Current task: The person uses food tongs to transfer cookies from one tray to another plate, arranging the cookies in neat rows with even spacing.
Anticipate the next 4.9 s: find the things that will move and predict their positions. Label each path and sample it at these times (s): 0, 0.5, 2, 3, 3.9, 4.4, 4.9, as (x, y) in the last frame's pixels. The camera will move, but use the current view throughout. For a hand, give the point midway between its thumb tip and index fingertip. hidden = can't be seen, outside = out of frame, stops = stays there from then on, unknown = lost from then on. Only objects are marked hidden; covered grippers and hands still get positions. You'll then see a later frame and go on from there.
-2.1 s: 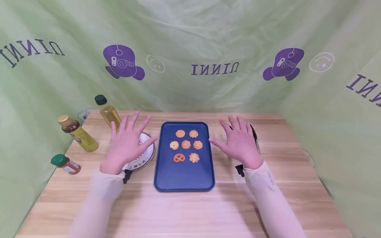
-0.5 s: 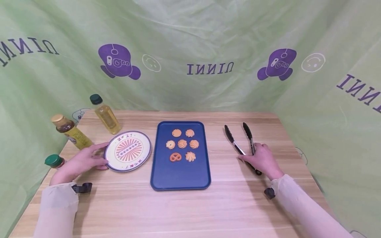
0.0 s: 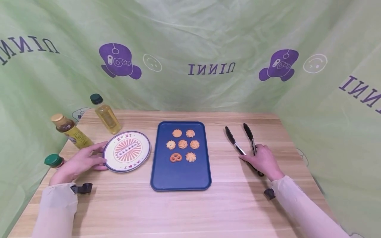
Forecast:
black and steel food tongs: (245, 146) (246, 144) (197, 135) (194, 135) (186, 133) (164, 134) (146, 138)
round scalloped cookie: (177, 133) (177, 133) (177, 133) (177, 133) (169, 129) (146, 131) (129, 135)
right hand: (248, 155) (253, 149) (205, 139) (202, 140) (195, 138) (173, 141) (156, 143)

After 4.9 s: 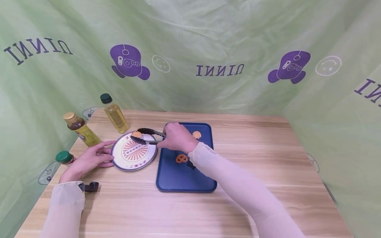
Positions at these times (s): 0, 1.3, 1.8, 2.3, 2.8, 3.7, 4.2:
black and steel food tongs: (153, 138) (146, 142) (165, 139) (197, 135) (211, 138) stops
round scalloped cookie: (136, 135) (130, 141) stops
right hand: (163, 143) (157, 149) (173, 144) (204, 140) (219, 144) stops

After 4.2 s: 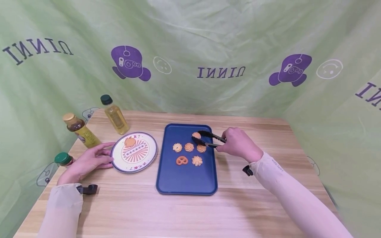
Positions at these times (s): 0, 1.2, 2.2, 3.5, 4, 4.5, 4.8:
black and steel food tongs: (213, 140) (198, 138) (165, 140) (155, 144) (156, 144) (168, 140) (179, 141)
swirled butter cookie: (196, 136) (182, 132) (149, 135) (140, 141) stops
right hand: (221, 147) (208, 144) (174, 147) (162, 153) (163, 154) (177, 149) (188, 149)

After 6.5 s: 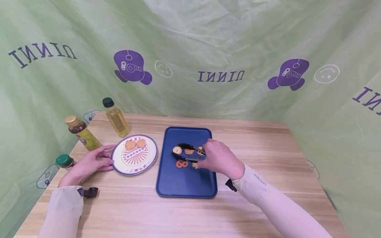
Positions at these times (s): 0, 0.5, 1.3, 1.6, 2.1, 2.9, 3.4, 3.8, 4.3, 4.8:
black and steel food tongs: (192, 154) (193, 154) (191, 153) (186, 150) (169, 147) (140, 157) (139, 158) (140, 158) (157, 152) (188, 150)
pale flower cookie with a center hole: (177, 150) (177, 150) (175, 148) (169, 144) (153, 139) (123, 152) stops
right hand: (202, 162) (203, 161) (200, 161) (197, 157) (178, 153) (150, 165) (149, 167) (150, 165) (166, 157) (197, 156)

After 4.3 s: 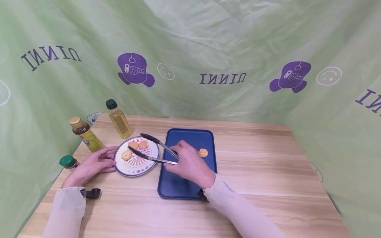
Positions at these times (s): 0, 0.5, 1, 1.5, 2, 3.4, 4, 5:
black and steel food tongs: (159, 153) (190, 151) (206, 159) (208, 162) (209, 162) (206, 160) (189, 155) (152, 158)
swirled butter cookie: (191, 152) (191, 152) (191, 152) (191, 152) (191, 152) (189, 150) (173, 146) (137, 152)
right hand: (168, 158) (198, 157) (213, 165) (216, 168) (216, 168) (214, 167) (197, 162) (160, 165)

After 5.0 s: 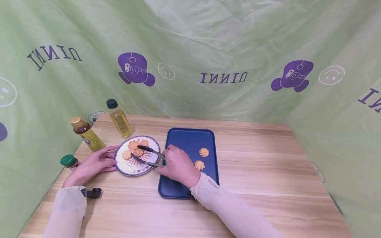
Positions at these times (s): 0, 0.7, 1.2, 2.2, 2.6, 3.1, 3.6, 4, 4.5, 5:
black and steel food tongs: (152, 157) (153, 158) (167, 157) (214, 161) (220, 164) (222, 165) (222, 164) (221, 162) (208, 156) (190, 156)
swirled butter cookie: (204, 153) (204, 153) (204, 153) (204, 153) (204, 153) (204, 153) (205, 152) (204, 150) (191, 145) (173, 146)
right hand: (161, 165) (162, 166) (176, 164) (222, 168) (230, 173) (232, 173) (233, 171) (232, 170) (218, 164) (200, 164)

